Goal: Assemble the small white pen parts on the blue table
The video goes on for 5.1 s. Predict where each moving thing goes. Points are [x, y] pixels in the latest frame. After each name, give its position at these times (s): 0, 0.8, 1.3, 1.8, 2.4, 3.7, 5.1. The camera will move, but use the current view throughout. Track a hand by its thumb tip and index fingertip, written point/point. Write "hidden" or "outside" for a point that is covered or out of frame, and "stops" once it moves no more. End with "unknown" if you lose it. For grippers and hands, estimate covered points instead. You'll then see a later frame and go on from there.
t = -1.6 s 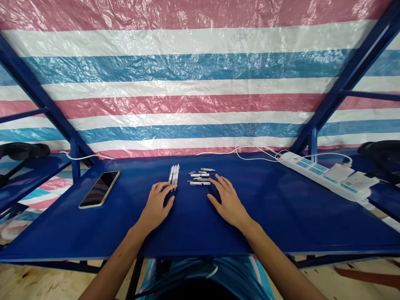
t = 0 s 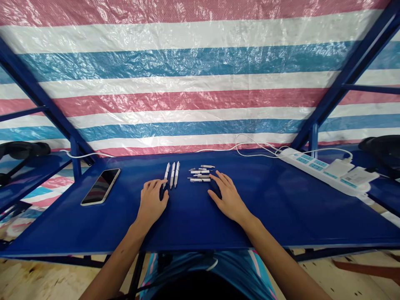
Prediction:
white pen barrel: [166, 173] [167, 173] [165, 180] [164, 182] [167, 192] [180, 195] [193, 158]
left hand: [164, 190]/[168, 182] [165, 190]/[169, 184] [161, 189]/[167, 192] [158, 189]/[167, 185] [163, 191]/[171, 193] [179, 195]/[183, 194] [188, 160]/[188, 159]
right hand: [207, 190]/[207, 176] [208, 189]/[207, 175] [208, 190]/[206, 176] [208, 190]/[206, 176] [208, 189]/[206, 176] [211, 186]/[205, 181] [206, 158]/[202, 158]

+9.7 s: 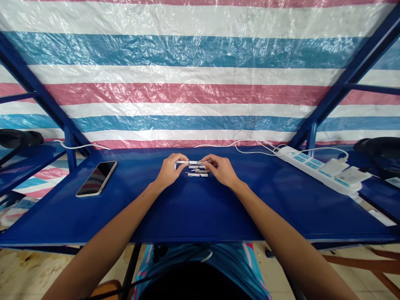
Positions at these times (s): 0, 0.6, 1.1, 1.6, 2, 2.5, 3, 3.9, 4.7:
left hand: [187, 162]/[188, 163] [188, 163]/[191, 165] [188, 163]/[191, 166] [189, 165]/[192, 166] [188, 163]/[191, 165] [187, 162]/[190, 164] [187, 163]/[187, 171] [188, 162]/[190, 167] [188, 162]/[190, 166]
right hand: [201, 163]/[199, 164] [201, 164]/[196, 166] [200, 165]/[195, 168] [201, 165]/[198, 168] [202, 163]/[198, 167] [202, 162]/[204, 172] [202, 163]/[200, 169] [202, 163]/[203, 172] [201, 163]/[205, 173]

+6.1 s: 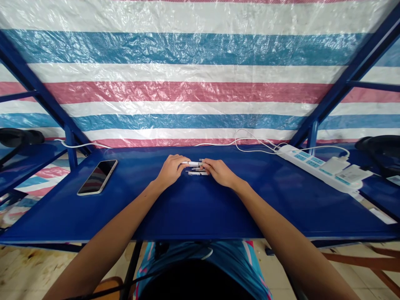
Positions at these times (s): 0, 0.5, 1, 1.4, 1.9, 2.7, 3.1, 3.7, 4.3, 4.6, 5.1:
right hand: [201, 163]/[202, 172] [199, 165]/[200, 175] [201, 165]/[200, 172] [202, 167]/[199, 171] [199, 164]/[197, 166] [201, 160]/[202, 168] [200, 162]/[201, 165] [201, 164]/[201, 163] [202, 158]/[205, 169] [202, 161]/[203, 164] [202, 164]/[202, 162]

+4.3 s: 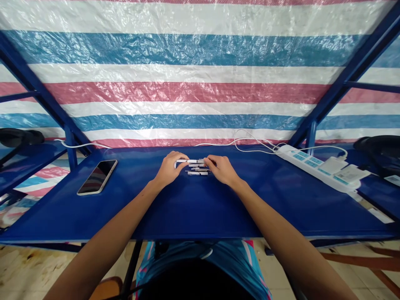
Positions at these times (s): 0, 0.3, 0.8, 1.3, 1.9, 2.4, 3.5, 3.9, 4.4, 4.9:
white pen barrel: [189, 161] [188, 161] [188, 161] [188, 161] [188, 162] [187, 162] [190, 172] stops
grey pen tip section: hidden hidden hidden hidden hidden [203, 161] [212, 175] [211, 172] [214, 172] [212, 176]
left hand: [189, 160]/[189, 162] [188, 159]/[188, 163] [188, 159]/[185, 167] [189, 160]/[188, 162] [188, 160]/[183, 169] [187, 160]/[184, 167] [192, 172]/[192, 173] [193, 172]/[192, 172] [192, 172]/[191, 172] [192, 176]/[191, 176]
right hand: [202, 158]/[204, 169] [201, 161]/[202, 164] [201, 164]/[202, 162] [202, 161]/[202, 168] [200, 164]/[201, 164] [202, 165]/[202, 162] [213, 178]/[202, 178] [204, 172]/[207, 176] [214, 170]/[215, 174] [216, 176]/[219, 180]

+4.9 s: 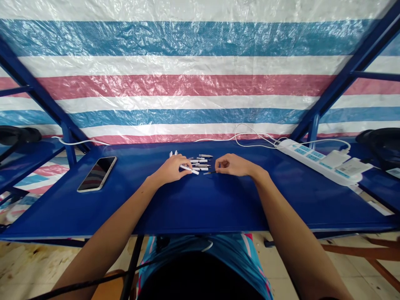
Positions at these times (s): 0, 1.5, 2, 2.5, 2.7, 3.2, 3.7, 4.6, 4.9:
white pen barrel: [190, 169] [194, 176] [198, 184] [197, 185] [197, 185] [197, 185] [197, 185] [201, 186] [201, 186]
left hand: [192, 172]/[191, 172] [198, 179]/[194, 179] [202, 186]/[199, 186] [201, 180]/[200, 185] [197, 178]/[204, 184] [191, 172]/[197, 178] [187, 172]/[194, 178] [203, 183]/[194, 183] [199, 174]/[199, 172]
right hand: [217, 172]/[219, 175] [217, 169]/[219, 174] [217, 168]/[218, 173] [217, 167]/[219, 172] [216, 167]/[218, 172] [216, 168]/[218, 173] [215, 168]/[218, 172] [212, 170]/[215, 173] [205, 172]/[207, 175]

